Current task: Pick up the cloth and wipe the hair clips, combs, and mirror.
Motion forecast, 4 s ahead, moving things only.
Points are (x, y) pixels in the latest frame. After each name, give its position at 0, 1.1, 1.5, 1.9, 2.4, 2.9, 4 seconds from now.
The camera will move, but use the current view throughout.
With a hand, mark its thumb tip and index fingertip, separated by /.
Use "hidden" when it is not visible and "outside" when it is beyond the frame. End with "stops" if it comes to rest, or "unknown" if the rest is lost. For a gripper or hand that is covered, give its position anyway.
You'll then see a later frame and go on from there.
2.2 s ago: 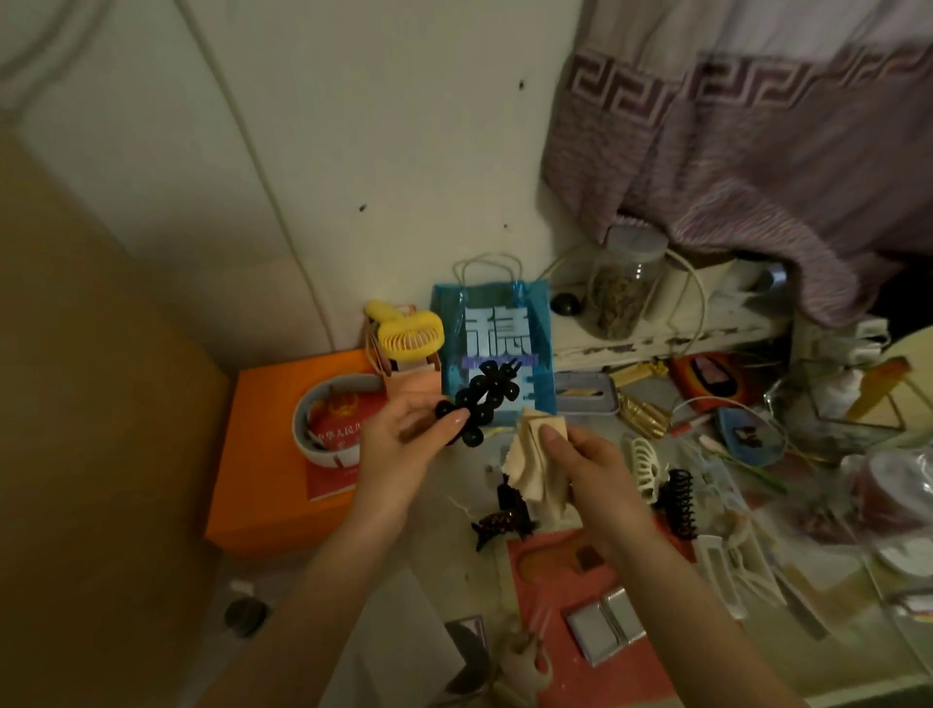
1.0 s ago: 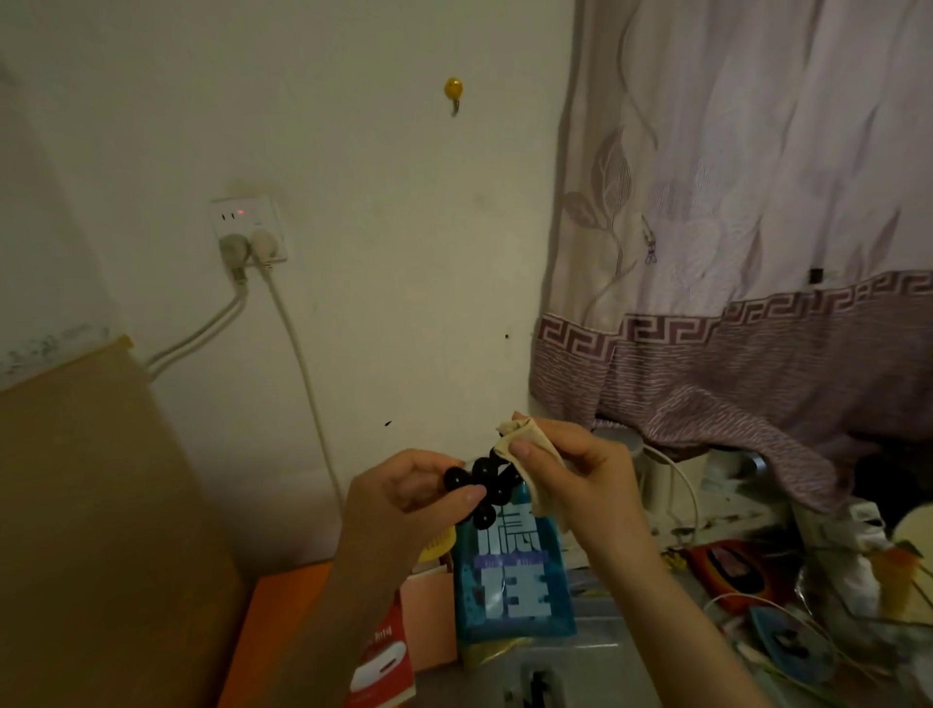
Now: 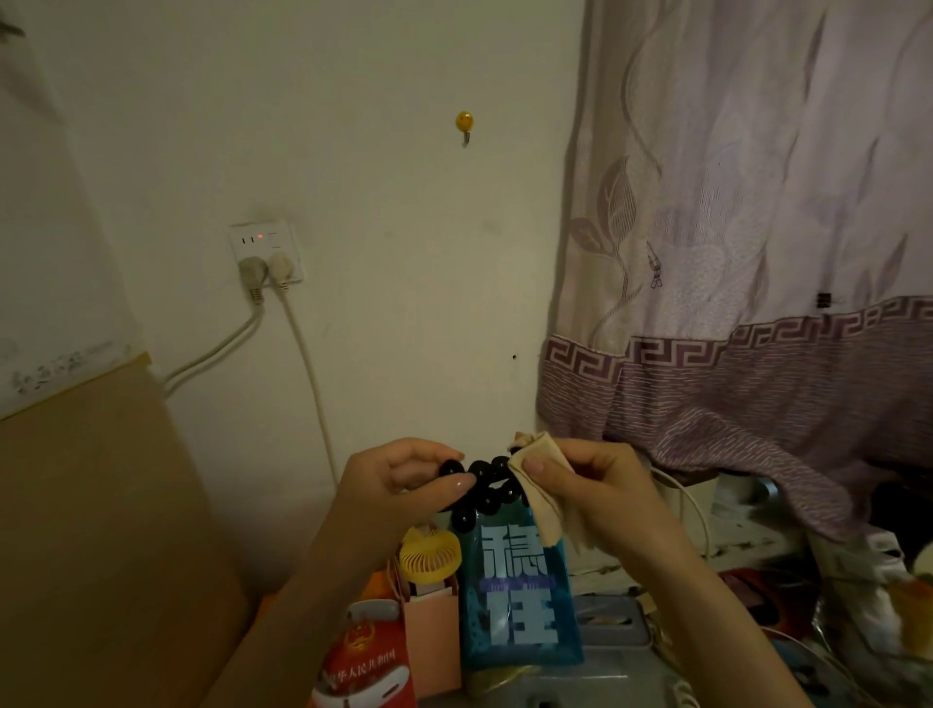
beige cloth: (544, 485) (533, 529) (548, 465) (523, 486) (544, 471) (564, 462) (567, 451)
black flower hair clip: (483, 488) (478, 461) (492, 478) (491, 494) (500, 458) (489, 451) (507, 464)
left hand: (467, 480)/(463, 457) (450, 439)/(435, 411) (469, 453)/(462, 425) (475, 461)/(475, 429) (489, 508)/(480, 454) (462, 487)/(463, 451) (483, 491)/(487, 457)
right hand: (532, 460)/(511, 455) (526, 490)/(503, 492) (542, 434)/(516, 435) (495, 460)/(491, 440) (535, 434)/(521, 424) (556, 426)/(543, 417) (557, 412)/(539, 407)

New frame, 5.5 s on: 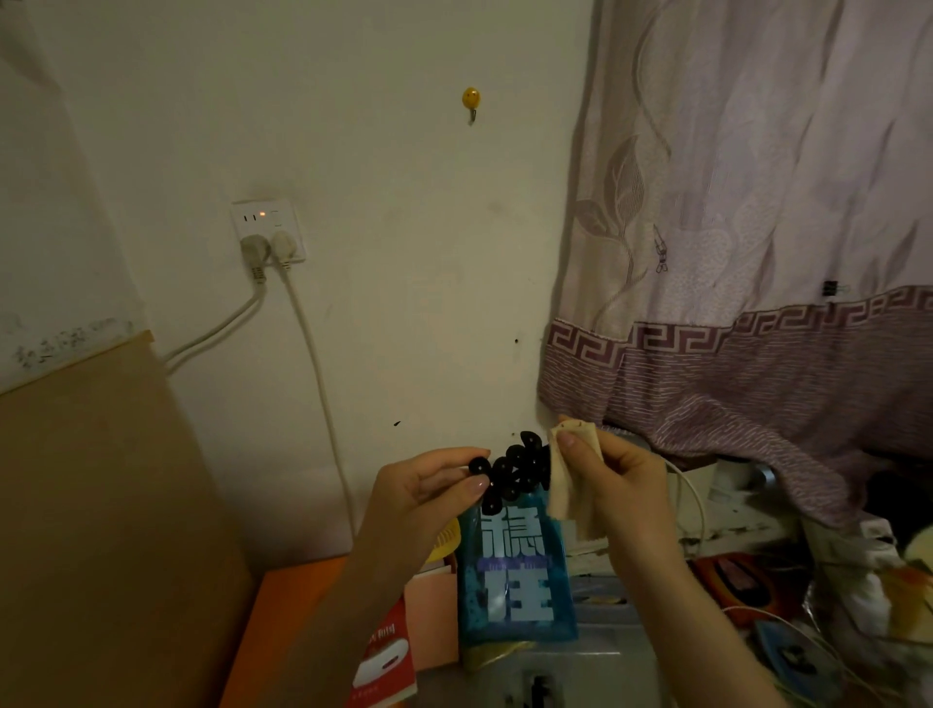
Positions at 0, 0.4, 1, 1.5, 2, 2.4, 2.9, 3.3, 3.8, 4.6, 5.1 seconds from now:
beige cloth: (571, 470) (574, 475) (573, 500) (567, 507) (569, 515) (568, 516) (590, 519) (609, 529) (678, 607) outside outside
black flower hair clip: (512, 469) (508, 469) (508, 473) (496, 477) (499, 482) (500, 489) (525, 493) (545, 509) (602, 574) (717, 681) (700, 690)
left hand: (476, 482)/(488, 454) (472, 477)/(483, 446) (468, 475)/(479, 445) (470, 501)/(475, 454) (457, 476)/(464, 453) (467, 474)/(476, 465) (494, 485)/(494, 473) (518, 504)/(517, 489) (568, 569)/(565, 548) (707, 680)/(690, 666) (693, 695)/(682, 688)
right hand: (560, 436)/(553, 427) (566, 443)/(543, 431) (560, 472)/(544, 454) (552, 462)/(530, 461) (556, 463)/(535, 490) (550, 475)/(524, 475) (575, 480)/(557, 475) (588, 495)/(576, 484) (664, 557)/(646, 547) (856, 667)/(839, 687) (799, 674)/(801, 681)

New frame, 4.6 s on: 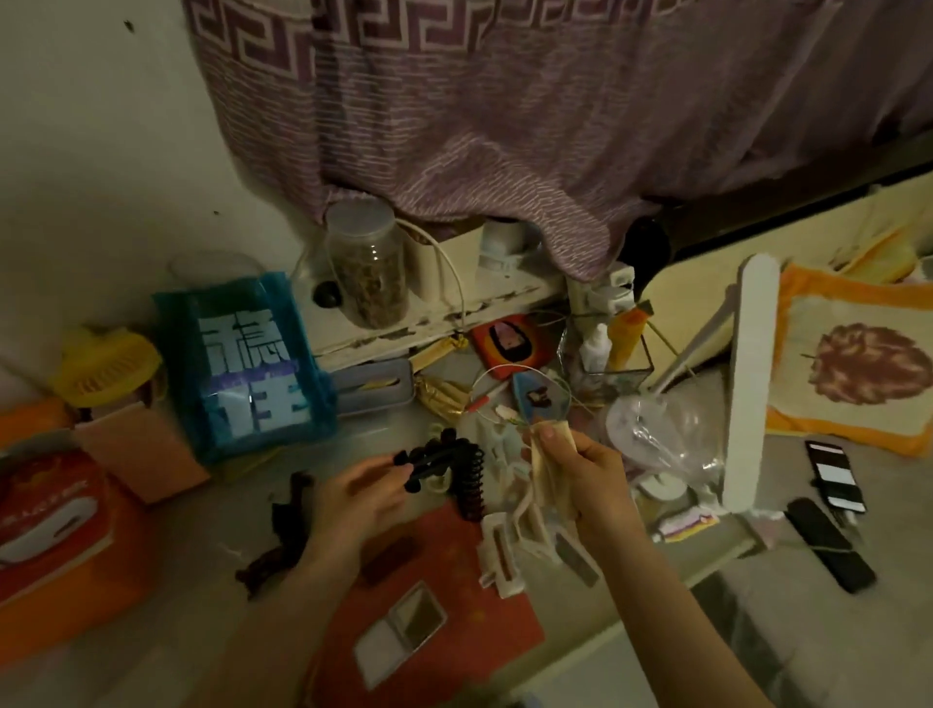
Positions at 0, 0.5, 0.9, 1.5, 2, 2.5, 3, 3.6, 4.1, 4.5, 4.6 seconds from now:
beige cloth: (550, 467) (532, 456) (505, 462) (488, 476) (495, 484) (498, 525) (447, 614) outside outside outside outside
black flower hair clip: (430, 458) (435, 455) (413, 449) (408, 455) stops
taupe claw hair clip: hidden hidden hidden hidden hidden (292, 707) outside outside outside (248, 705) (241, 696)
left hand: (408, 469)/(400, 455) (422, 465)/(414, 460) (409, 465)/(400, 460) (404, 474)/(393, 465) (406, 485)/(386, 475) (372, 567)/(357, 556) (308, 689)/(269, 672) outside/(263, 687) outside/(271, 700) unknown
right hand: (541, 428)/(526, 445) (513, 428)/(510, 436) (490, 441)/(486, 451) (474, 459)/(469, 452) (481, 462)/(474, 454) (478, 501)/(473, 500) (423, 586)/(419, 585) outside/(364, 695) (376, 707)/(370, 704) (368, 680)/outside (354, 668)/(341, 699)

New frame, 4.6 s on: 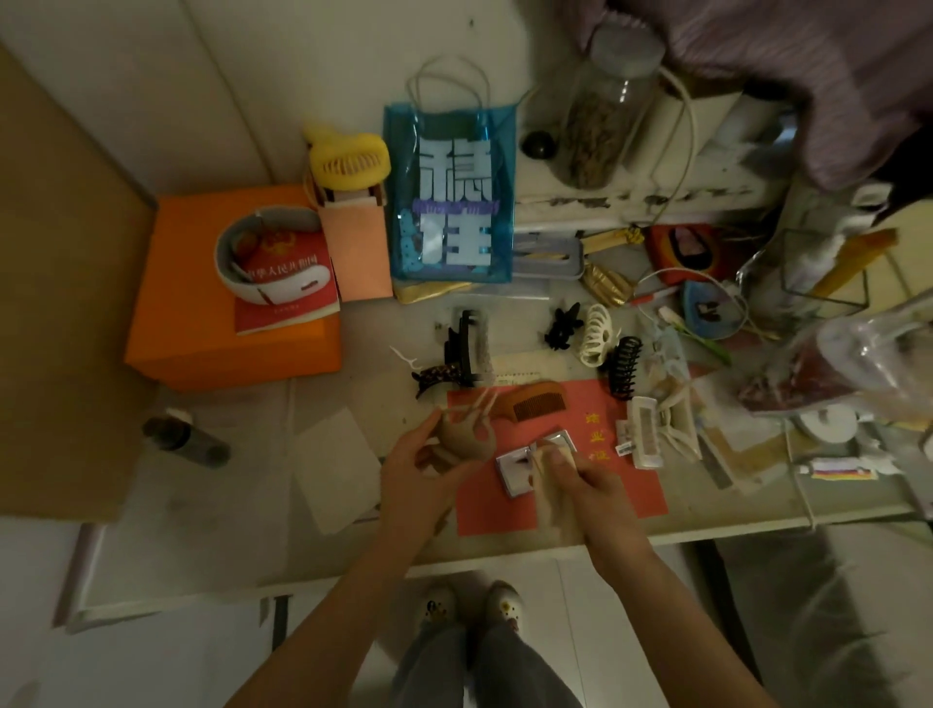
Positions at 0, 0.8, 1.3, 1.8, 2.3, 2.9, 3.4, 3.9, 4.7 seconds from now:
beige cloth: (553, 492) (608, 292) (653, 259) (845, 171) (708, 177) (751, 158) (758, 194) (831, 185) (809, 211)
taupe claw hair clip: (466, 432) (525, 235) (617, 179) (667, 112) hidden hidden hidden hidden (797, 83)
left hand: (475, 465)/(441, 412) (556, 300)/(495, 167) (620, 290)/(519, 63) (622, 287)/(556, 24) (634, 307)/(636, 46) (635, 199)/(642, 9) (666, 206)/(655, 7) (606, 195)/outside (598, 177)/(601, 73)
right hand: (546, 451)/(530, 469) (618, 255)/(576, 194) (676, 197)/(612, 138) (893, 51)/(813, 2) (717, 95)/(648, 76) (726, 75)/(721, 71) (748, 109)/(734, 109) (843, 72)/(814, 79) (806, 98)/(789, 100)

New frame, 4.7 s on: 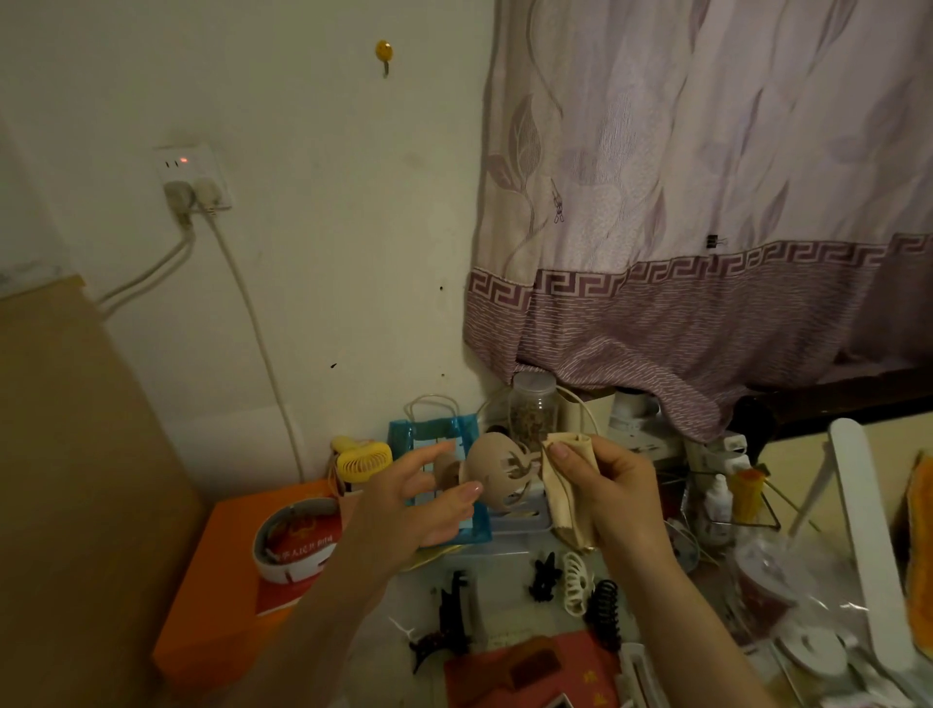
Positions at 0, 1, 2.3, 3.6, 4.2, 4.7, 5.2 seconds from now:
beige cloth: (567, 486) (564, 487) (560, 491) (522, 547) (563, 560) (595, 637) (653, 606)
taupe claw hair clip: (490, 472) (483, 473) (489, 488) (466, 491) (458, 536) (500, 598) (551, 571)
left hand: (474, 484)/(469, 449) (486, 497)/(473, 440) (474, 532)/(469, 460) (460, 540)/(440, 464) (447, 582)/(447, 509) (489, 632)/(489, 570) (551, 597)/(539, 568)
right hand: (549, 446)/(542, 448) (546, 453)/(539, 445) (540, 459)/(531, 452) (504, 498)/(514, 477) (548, 512)/(546, 497) (581, 590)/(575, 595) (636, 571)/(636, 575)

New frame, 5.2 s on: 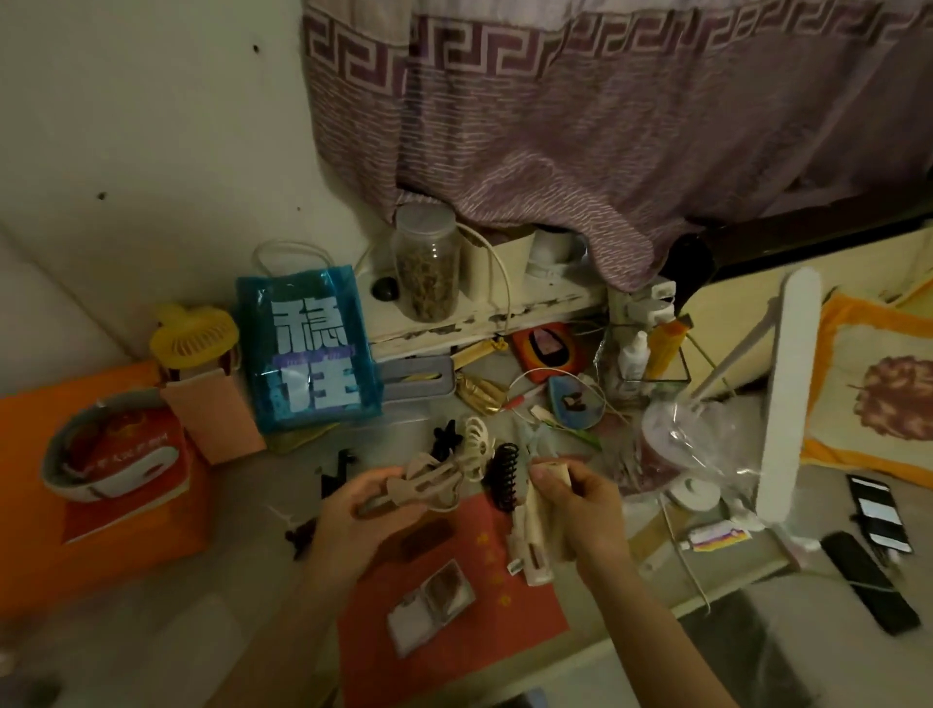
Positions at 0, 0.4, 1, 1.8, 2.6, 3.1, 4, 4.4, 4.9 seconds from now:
beige cloth: (545, 508) (559, 476) (530, 484) (524, 486) (480, 482) (473, 475) (459, 400) (478, 280) (522, 208)
taupe claw hair clip: (426, 483) (435, 489) (445, 494) (442, 489) (449, 486) (449, 486) (449, 486) (449, 486) hidden
black and clear rectangular hair clip: (340, 472) (340, 472) (340, 472) (340, 472) (340, 472) (348, 487) (361, 360) (412, 246) (474, 167)
right hand: (531, 469)/(531, 474) (541, 456)/(541, 454) (517, 462)/(517, 466) (508, 465)/(506, 465) (464, 464)/(464, 462) (460, 461)/(456, 459) (456, 365)/(455, 370) (475, 239)/(465, 250) (516, 178)/(493, 164)

